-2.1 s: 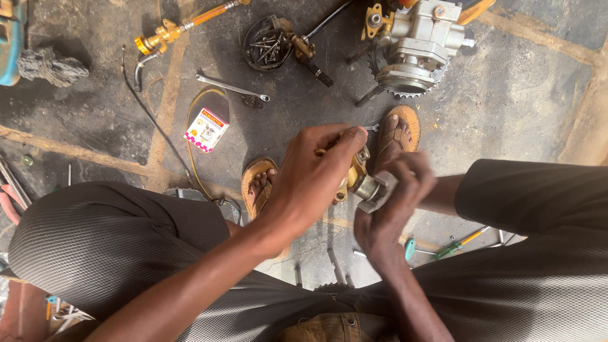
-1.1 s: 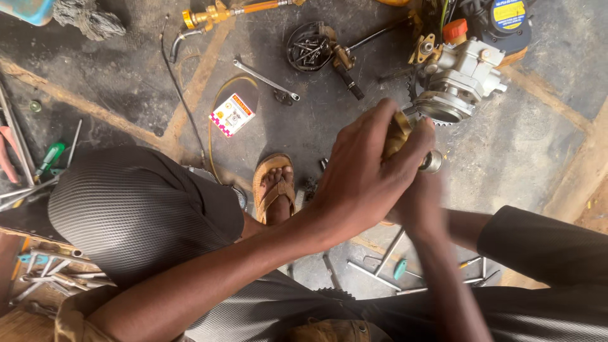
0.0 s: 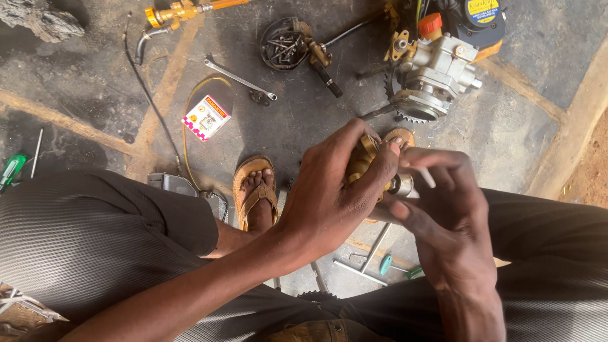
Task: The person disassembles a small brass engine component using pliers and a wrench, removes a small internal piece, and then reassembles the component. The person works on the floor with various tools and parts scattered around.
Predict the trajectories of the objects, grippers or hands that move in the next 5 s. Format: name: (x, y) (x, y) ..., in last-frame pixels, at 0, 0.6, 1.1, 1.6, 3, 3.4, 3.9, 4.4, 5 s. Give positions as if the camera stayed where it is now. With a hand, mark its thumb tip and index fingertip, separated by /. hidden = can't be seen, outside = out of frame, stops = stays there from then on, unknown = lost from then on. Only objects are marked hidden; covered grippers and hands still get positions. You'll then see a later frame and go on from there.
brass valve body: (364, 161) (346, 160) (316, 154) (282, 151) (276, 130) (291, 121) (281, 123) stops
small round metal cap fitting: (402, 185) (391, 180) (376, 178) (358, 183) (386, 169) (447, 150) (429, 154) (429, 156) (482, 147)
steel pliers: (303, 166) (303, 166) (303, 166) (303, 166) (303, 166) (303, 166) (336, 159) (343, 159) (446, 101)
left hand: (399, 149)/(384, 163) (382, 151)/(365, 167) (367, 145)/(350, 167) (351, 151)/(341, 173) (281, 141)/(272, 113) (280, 141)/(286, 117) (340, 180)/(327, 176) (333, 194)/(321, 176) (337, 167)/(339, 163)
right hand: (404, 197)/(410, 170) (388, 191)/(390, 171) (378, 193)/(382, 172) (369, 188)/(370, 169) (382, 187)/(396, 153) (437, 165)/(458, 142) (422, 165)/(438, 140) (419, 169)/(436, 142) (472, 163)/(488, 131)

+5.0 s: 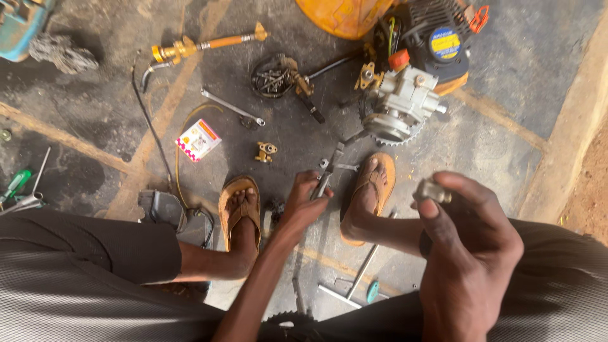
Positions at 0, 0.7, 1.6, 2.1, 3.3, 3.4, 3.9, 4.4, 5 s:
small round metal cap fitting: (432, 194) (380, 213) (362, 214) (369, 214) (363, 215) (365, 214) (325, 197) (303, 195) (311, 192)
steel pliers: (328, 173) (319, 252) (315, 242) (326, 244) (321, 243) (323, 243) (290, 238) (274, 226) (282, 227)
small open-ended wrench: (342, 166) (342, 166) (342, 166) (342, 166) (342, 166) (342, 166) (342, 166) (346, 172) (351, 191)
left hand: (329, 195)/(330, 192) (309, 306)/(346, 249) (303, 310)/(306, 292) (302, 312)/(309, 290) (312, 297)/(311, 262) (312, 301)/(317, 245) (304, 281)/(310, 264) (296, 272)/(301, 246) (301, 269)/(305, 241)
right hand: (423, 208)/(437, 180) (380, 232)/(396, 207) (353, 229)/(366, 213) (357, 230)/(384, 201) (355, 231)/(376, 202) (358, 230)/(380, 202) (381, 199)/(389, 180) (354, 175)/(352, 161) (360, 195)/(358, 193)

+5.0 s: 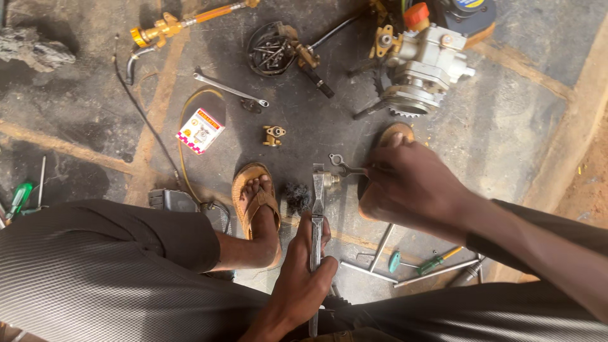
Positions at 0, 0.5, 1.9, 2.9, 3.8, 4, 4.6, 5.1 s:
small round metal cap fitting: (327, 179) (348, 204) (325, 249) (344, 258) (363, 256) (365, 258) (349, 244) (357, 251)
steel pliers: (316, 228) (332, 247) (316, 279) (325, 289) (338, 290) (339, 289) (329, 282) (332, 283)
small open-ended wrench: (366, 171) (406, 224) (336, 279) (374, 244) (369, 238) (387, 226) (360, 292) (377, 275)
left hand: (329, 262)/(328, 231) (343, 276)/(342, 240) (330, 310)/(304, 272) (333, 333)/(337, 304) (339, 335)/(346, 303) (341, 334)/(345, 301) (337, 317)/(342, 291) (338, 326)/(346, 290)
right hand: (376, 174)/(373, 172) (409, 233)/(394, 206) (347, 295)/(349, 269) (380, 232)/(385, 233) (362, 241)/(360, 221) (388, 235)/(377, 219) (341, 310)/(349, 289) (370, 274)/(373, 258)

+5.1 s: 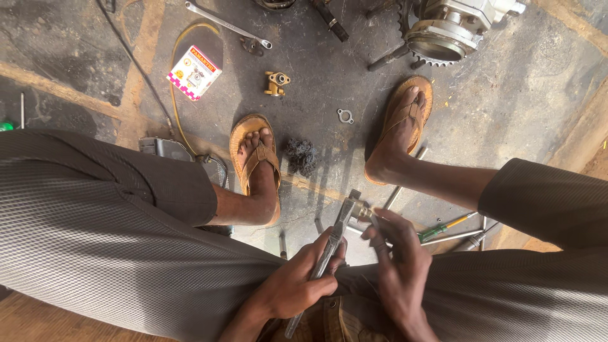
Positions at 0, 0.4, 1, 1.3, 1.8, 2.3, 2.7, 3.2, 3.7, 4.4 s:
small round metal cap fitting: (360, 211) (354, 204) (358, 199) (355, 197) (351, 199) (352, 203) (348, 199) (345, 195) stops
steel pliers: (332, 242) (325, 246) (334, 234) (330, 236) (329, 238) (327, 242) (323, 240) (320, 236) stops
small open-ended wrench: (379, 237) (356, 177) (310, 92) stops
left hand: (336, 285)/(345, 250) (336, 279)/(345, 252) (341, 264)/(340, 230) (339, 263)/(341, 231) (337, 267)/(342, 231) (335, 270)/(335, 235) (332, 265)/(315, 217) (334, 262)/(308, 215) (334, 260)/(319, 213) (333, 256)/(314, 209)
right hand: (373, 235)/(376, 219) (359, 175)/(356, 169) (371, 192)/(370, 218) (362, 200)/(361, 202) (360, 199)/(356, 211) (367, 196)/(359, 226) (362, 205)/(359, 207) (363, 198)/(360, 211) (364, 204)/(364, 197) (364, 198)/(355, 201)

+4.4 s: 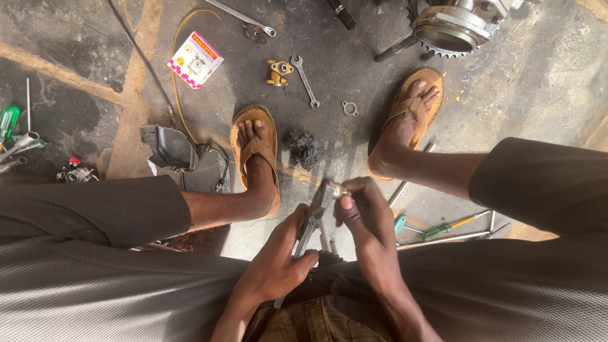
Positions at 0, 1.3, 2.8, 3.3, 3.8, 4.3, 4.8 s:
small round metal cap fitting: (338, 191) (341, 193) (309, 175) (307, 163) (346, 211) (406, 192) hidden
steel pliers: (308, 230) (312, 225) (296, 219) (298, 208) (322, 239) (328, 223) (351, 108)
left hand: (318, 254)/(305, 205) (320, 256)/(320, 205) (310, 246)/(309, 222) (314, 238)/(324, 206) (322, 281)/(338, 235) (332, 265)/(346, 214) (351, 128)/(344, 113)
right hand: (347, 198)/(342, 201) (350, 202)/(353, 184) (384, 188)/(378, 184) (391, 191)/(388, 189) (342, 227)/(350, 190) (391, 201)/(405, 180) (381, 152)/(376, 155)

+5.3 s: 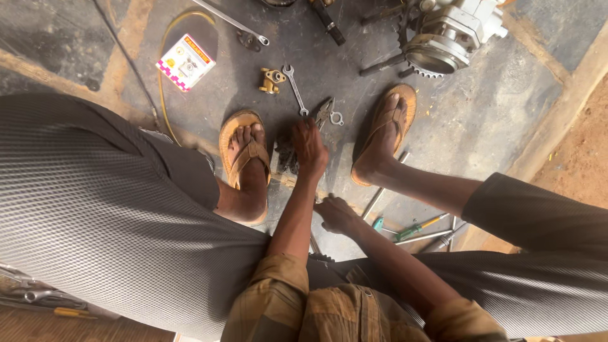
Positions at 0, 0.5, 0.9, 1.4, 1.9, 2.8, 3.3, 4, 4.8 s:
small round metal cap fitting: hidden hidden hidden (407, 148) (444, 160) (380, 190) (384, 177) (374, 166) (372, 156)
left hand: (321, 147)/(309, 121) (328, 144)/(314, 118) (342, 97)/(332, 89) (405, 164)/(413, 118) (421, 190)/(430, 151) (376, 206)/(374, 160) (377, 190)/(372, 157) (362, 173)/(353, 164) (353, 163)/(352, 152)
right hand: (327, 219)/(311, 209) (323, 206)/(309, 195) (318, 179)/(318, 170) (395, 167)/(404, 126) (441, 179)/(420, 154) (413, 213)/(432, 151) (378, 231)/(401, 166) (361, 214)/(385, 149) (377, 203)/(392, 155)

